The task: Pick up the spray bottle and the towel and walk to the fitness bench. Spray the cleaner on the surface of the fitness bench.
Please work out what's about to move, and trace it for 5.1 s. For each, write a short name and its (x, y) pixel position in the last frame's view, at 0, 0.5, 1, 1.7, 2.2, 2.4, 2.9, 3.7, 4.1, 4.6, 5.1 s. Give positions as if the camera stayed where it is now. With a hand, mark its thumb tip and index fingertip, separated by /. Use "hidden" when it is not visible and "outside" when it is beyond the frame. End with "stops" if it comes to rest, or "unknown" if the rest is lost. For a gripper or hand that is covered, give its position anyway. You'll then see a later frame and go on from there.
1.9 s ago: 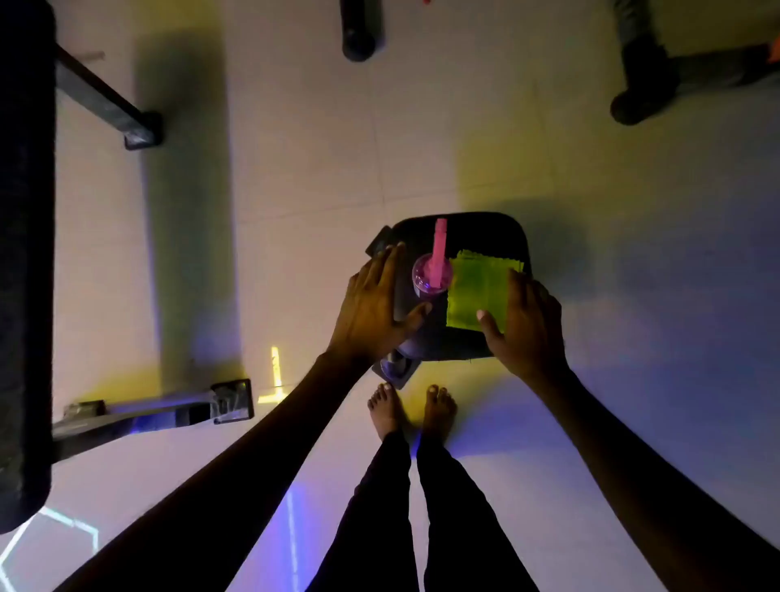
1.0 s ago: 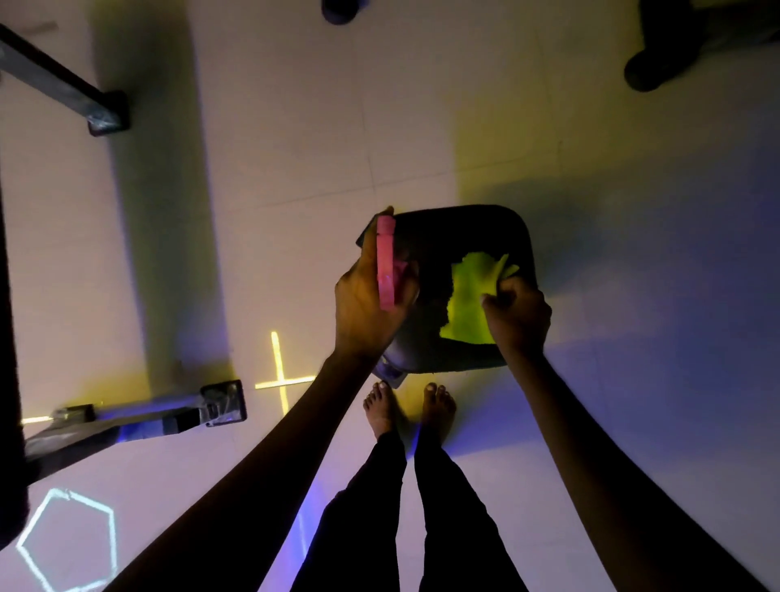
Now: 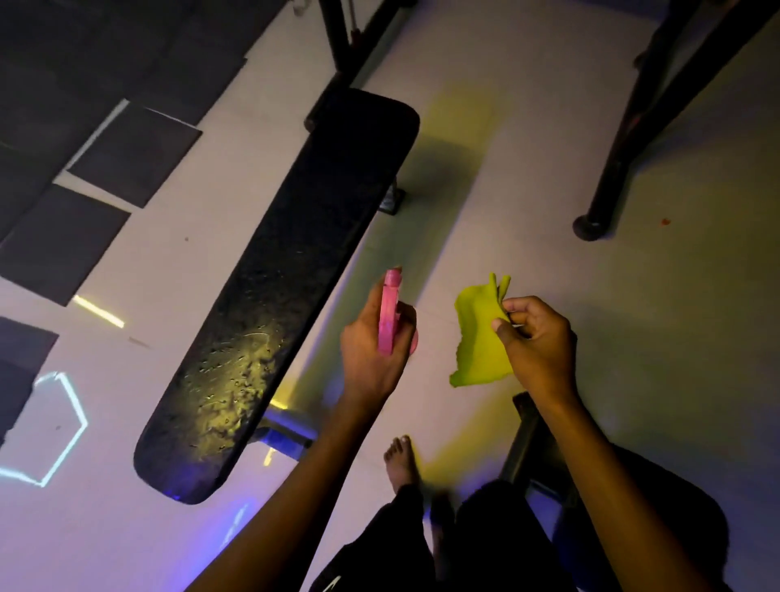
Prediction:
pink spray bottle: (392, 320) (265, 240) (246, 252) (226, 289) (247, 404) (272, 438) (290, 411) (263, 304) (250, 190) (284, 152) (294, 157)
yellow-green towel: (481, 333) (343, 211) (289, 219) (288, 219) (279, 252) (279, 252) (279, 252) (304, 229) (319, 237) stops
left hand: (402, 316)/(403, 292) (265, 225)/(245, 208) (236, 231)/(216, 232) (207, 269)/(190, 272) (199, 395)/(191, 401) (215, 434)/(223, 436) (239, 390)/(252, 396) (233, 269)/(225, 273) (236, 154)/(222, 158) (281, 112)/(259, 116) (279, 159)/(253, 153)
right hand: (496, 323)/(499, 311) (350, 209)/(349, 200) (304, 209)/(305, 202) (284, 265)/(276, 240) (244, 364)/(215, 351) (245, 390)/(211, 375) (254, 360)/(224, 342) (300, 253)/(288, 233) (333, 219)/(326, 194) (345, 215)/(338, 187) (341, 212)/(340, 202)

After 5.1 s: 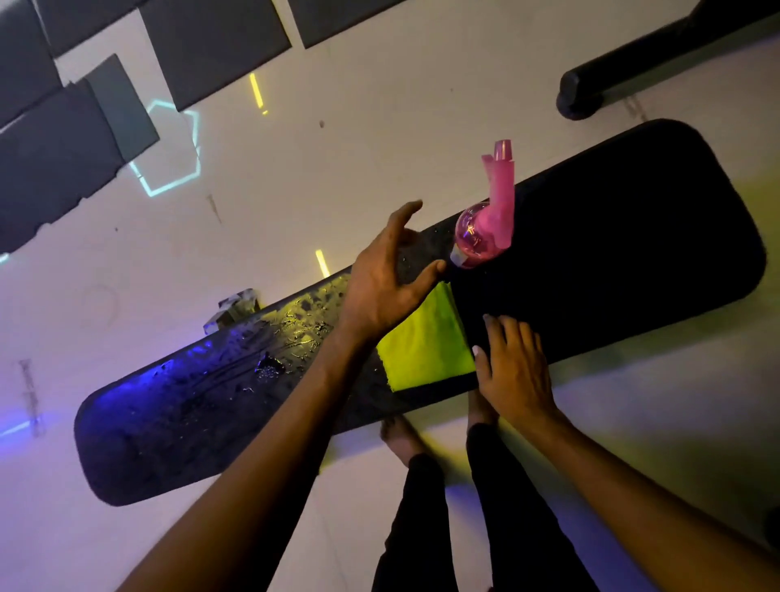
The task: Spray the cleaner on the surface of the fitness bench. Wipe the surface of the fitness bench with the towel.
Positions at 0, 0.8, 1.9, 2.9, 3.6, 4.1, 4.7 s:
yellow-green towel: (424, 342) (360, 353) (69, 440) (138, 433) (112, 445) (112, 440) (128, 446)
left hand: (446, 259)/(416, 204) (294, 382)/(301, 378) (32, 533)/(36, 530) (152, 431)/(118, 432) (120, 419)/(94, 403) (108, 415)/(82, 404) (118, 445)/(91, 431)
right hand: (480, 349)/(494, 323) (353, 377)/(348, 368) (78, 410)/(66, 393) (196, 430)/(175, 375) (166, 438)/(144, 383) stops

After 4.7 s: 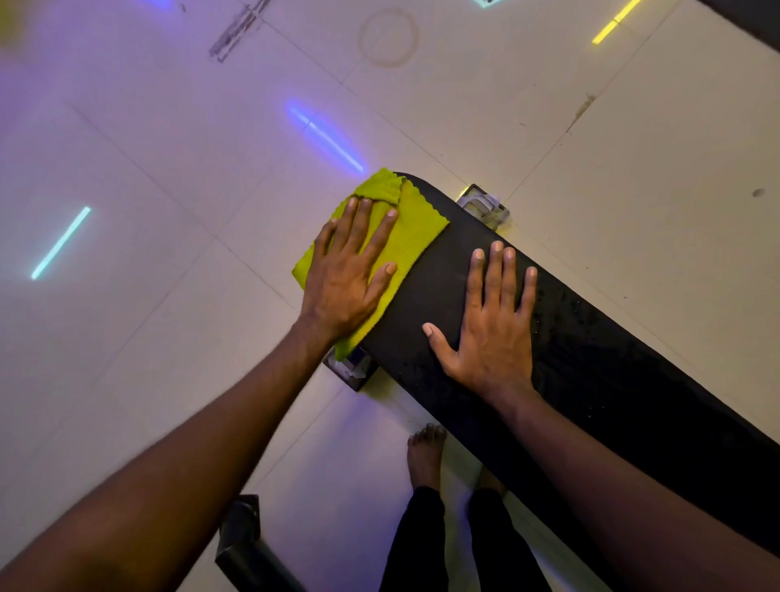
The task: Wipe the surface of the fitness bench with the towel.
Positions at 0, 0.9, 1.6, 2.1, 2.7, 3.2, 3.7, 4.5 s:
yellow-green towel: (369, 253) (387, 247) (423, 326) (428, 332) (443, 317) (453, 329) (494, 314) (515, 349)
left hand: (387, 260)/(383, 212) (450, 236)/(441, 185) (462, 347)/(453, 295) (471, 354)/(455, 302) (482, 348)/(476, 296) (521, 346)/(534, 297) (553, 330)/(562, 278) (578, 373)/(578, 318)
right hand: (430, 317)/(487, 253) (488, 352)/(546, 290) (493, 370)/(552, 311) (496, 387)/(553, 328) (494, 389)/(552, 330) (537, 415)/(596, 357) (547, 418)/(618, 363) (555, 421)/(626, 369)

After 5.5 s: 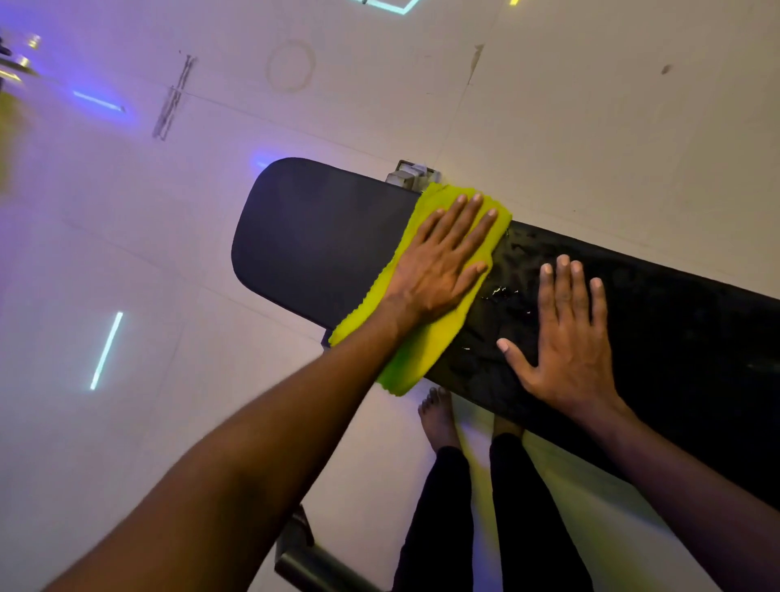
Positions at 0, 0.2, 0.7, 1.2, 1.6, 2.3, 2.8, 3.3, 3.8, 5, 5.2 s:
yellow-green towel: (424, 284) (423, 286) (451, 302) (458, 306) (457, 304) (507, 319) (439, 314) (456, 320) (504, 332) (603, 340) (587, 353)
left hand: (481, 260)/(484, 212) (468, 280)/(449, 232) (499, 299)/(480, 252) (506, 298)/(486, 251) (502, 299)/(481, 251) (556, 308)/(563, 258) (471, 310)/(459, 263) (492, 319)/(473, 270) (550, 334)/(532, 282) (678, 327)/(698, 275) (648, 344)/(646, 288)
right hand: (503, 333)/(553, 267) (530, 340)/(581, 275) (526, 339)/(579, 276) (526, 340)/(578, 276) (529, 339)/(583, 277) (572, 369)/(637, 307) (523, 390)/(571, 323) (582, 382)/(641, 320) (606, 379)/(672, 319) (665, 398)/(741, 340) (675, 409)/(758, 355)

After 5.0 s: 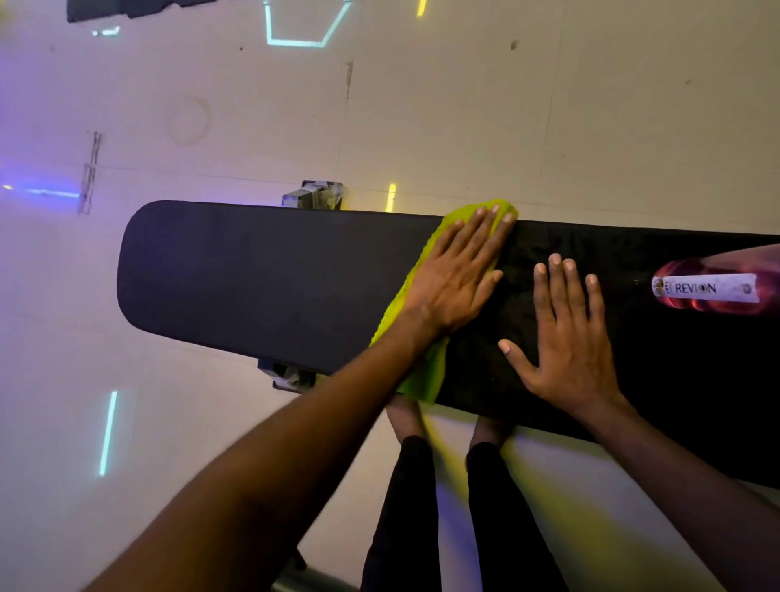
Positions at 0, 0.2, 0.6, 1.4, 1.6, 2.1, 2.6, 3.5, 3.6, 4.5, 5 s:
yellow-green towel: (439, 295) (424, 310) (419, 307) (454, 331) (447, 333) (472, 308) (484, 312) (483, 349) (493, 332) (466, 333) (477, 317)
left hand: (493, 268)/(496, 218) (472, 289)/(458, 240) (457, 283)/(446, 236) (491, 326)/(488, 275) (496, 335)/(467, 288) (527, 313)/(514, 262) (552, 322)/(537, 270) (532, 366)/(507, 313) (547, 348)/(543, 293) (526, 324)/(511, 272) (549, 299)/(541, 248)
right hand: (504, 334)/(546, 266) (515, 341)/(563, 275) (515, 344)/(563, 278) (535, 369)/(581, 300) (535, 368)/(587, 301) (550, 372)/(606, 308) (550, 372)/(607, 308) (557, 390)/(610, 328) (556, 389)/(609, 327) (539, 387)/(602, 326) (555, 389)/(607, 330)

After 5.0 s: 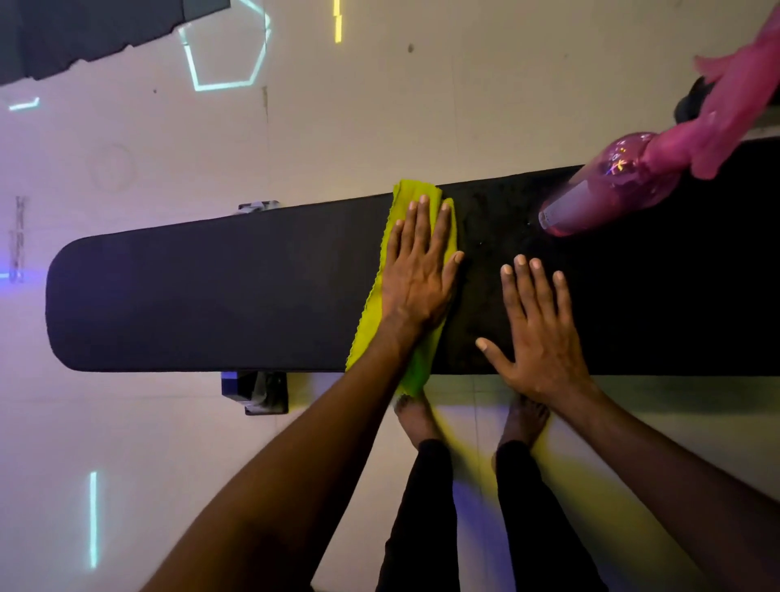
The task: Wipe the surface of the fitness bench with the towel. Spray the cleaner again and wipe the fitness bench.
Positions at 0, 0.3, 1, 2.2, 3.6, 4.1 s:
pink spray bottle: (640, 168) (640, 168) (640, 148) (568, 360) (252, 260) (260, 270)
left hand: (456, 251)/(440, 207) (463, 230)/(455, 193) (761, 120)/(733, 38) (706, 315)/(653, 329) (253, 237)/(200, 193) (315, 347)/(257, 330)
right hand: (482, 333)/(513, 269) (531, 315)/(540, 274) (656, 313)/(700, 264) (733, 338)/outside (405, 351)/(424, 286) (461, 327)/(432, 285)

